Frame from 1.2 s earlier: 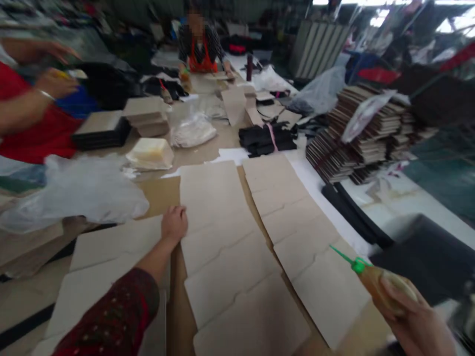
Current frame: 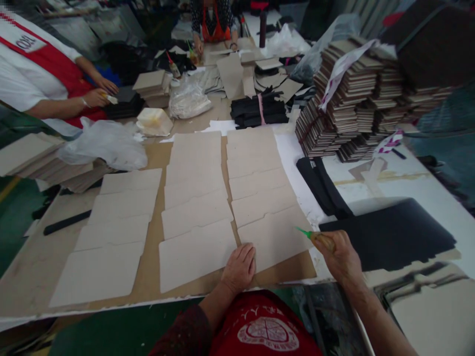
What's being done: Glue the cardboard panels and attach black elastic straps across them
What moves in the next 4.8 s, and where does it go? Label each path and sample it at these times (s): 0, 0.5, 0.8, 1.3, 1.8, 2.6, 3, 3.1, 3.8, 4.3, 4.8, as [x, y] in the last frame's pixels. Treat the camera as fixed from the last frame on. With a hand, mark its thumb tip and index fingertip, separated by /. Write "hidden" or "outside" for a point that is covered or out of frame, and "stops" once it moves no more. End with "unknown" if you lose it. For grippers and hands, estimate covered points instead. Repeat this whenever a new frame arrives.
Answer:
glue bottle with green nozzle: [324, 241] [317, 235] [319, 234] [316, 231] [318, 234] [292, 242] [279, 249] stops
right hand: [316, 240]/[320, 238] [311, 233]/[313, 233] [313, 232]/[315, 234] [310, 230]/[313, 231] [310, 233]/[315, 234] [286, 243]/[291, 241] [274, 251]/[276, 248] stops

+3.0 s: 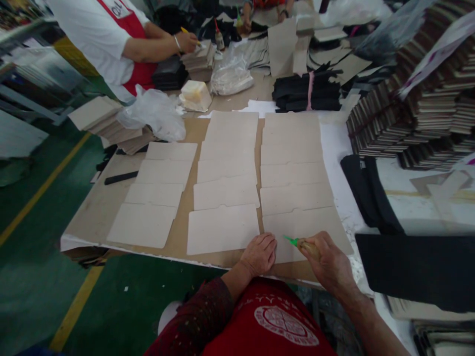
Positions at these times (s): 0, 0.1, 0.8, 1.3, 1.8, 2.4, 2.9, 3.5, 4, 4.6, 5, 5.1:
glue bottle with green nozzle: [309, 247] [308, 248] [304, 244] [304, 246] [305, 247] [304, 217] [292, 213] [294, 212] [303, 204] [347, 211] [340, 206] [340, 206]
left hand: [274, 254]/[279, 243] [274, 253]/[279, 243] [274, 252]/[278, 244] [274, 252]/[277, 244] [274, 252]/[277, 244] [276, 237]/[280, 232] [273, 225]/[276, 217] stops
right hand: [303, 248]/[304, 245] [302, 247]/[303, 246] [300, 243]/[300, 245] [299, 245]/[299, 246] [301, 247]/[302, 248] [298, 216]/[302, 214] [287, 211]/[289, 211] [290, 210]/[292, 212] [299, 203]/[304, 202] [339, 208]/[346, 209] [332, 205]/[337, 206] [333, 205]/[338, 205]

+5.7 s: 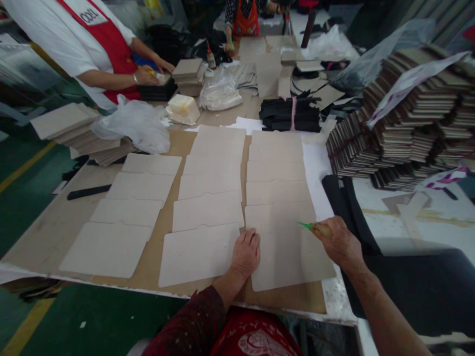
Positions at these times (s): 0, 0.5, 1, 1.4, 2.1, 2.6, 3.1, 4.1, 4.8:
glue bottle with green nozzle: [321, 230] [327, 225] [319, 203] [312, 198] [313, 199] [299, 198] [274, 197] [272, 196] [317, 170]
left hand: [256, 247]/[260, 237] [255, 247]/[260, 237] [255, 247]/[260, 236] [254, 248]/[260, 237] [253, 247]/[259, 236] [254, 246]/[261, 237] [253, 212]/[257, 208] [250, 212]/[254, 211] [247, 209]/[254, 193]
right hand: [314, 228]/[319, 229] [320, 223]/[326, 224] [313, 202]/[318, 202] [308, 196]/[312, 198] [306, 196]/[312, 198] [293, 197]/[300, 196] [270, 196]/[272, 197] [268, 195]/[271, 196] [311, 170]/[318, 170]

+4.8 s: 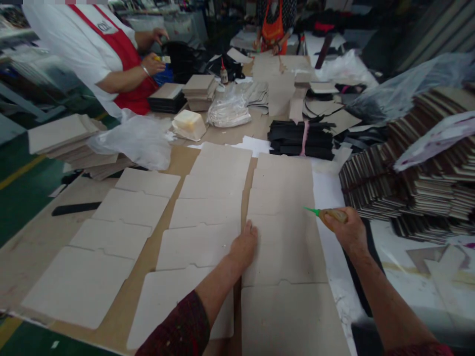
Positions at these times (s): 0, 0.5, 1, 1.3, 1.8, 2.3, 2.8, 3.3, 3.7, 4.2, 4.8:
glue bottle with green nozzle: [332, 216] [322, 214] [323, 213] [320, 212] [303, 207] [278, 207] [277, 203] [284, 198] [325, 187] [317, 187] [318, 186]
left hand: [246, 251]/[256, 229] [245, 253]/[255, 227] [246, 254]/[255, 225] [245, 255]/[255, 226] [247, 229]/[252, 226] [252, 220]/[254, 218] [251, 222]/[254, 218] [251, 217]/[254, 214] [248, 227]/[258, 198] stops
right hand: [326, 215]/[333, 214] [314, 212]/[320, 213] [317, 212]/[322, 213] [313, 210]/[319, 211] [297, 207]/[303, 206] [273, 207]/[276, 207] [274, 204]/[277, 204] [280, 198]/[285, 197] [319, 186]/[325, 186] [311, 186]/[316, 187] [312, 185]/[318, 186]

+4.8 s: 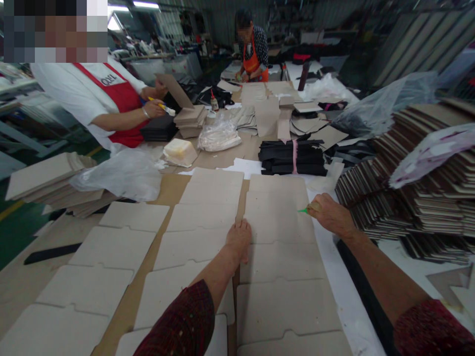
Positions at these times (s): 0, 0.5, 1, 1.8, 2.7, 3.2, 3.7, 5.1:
glue bottle with green nozzle: [315, 209] [311, 208] [283, 205] [270, 205] [280, 200] [314, 187] [305, 186] [303, 179]
left hand: [242, 263]/[251, 226] [242, 264]/[252, 226] [245, 263]/[252, 226] [244, 264]/[251, 226] [245, 260]/[250, 227] [242, 221]/[246, 218] [242, 221]/[245, 217] unknown
right hand: [308, 208]/[314, 209] [304, 208]/[310, 208] [278, 205]/[282, 204] [266, 206]/[269, 205] [276, 201]/[280, 199] [308, 186]/[313, 186] [301, 185]/[304, 185] [297, 181]/[301, 180]

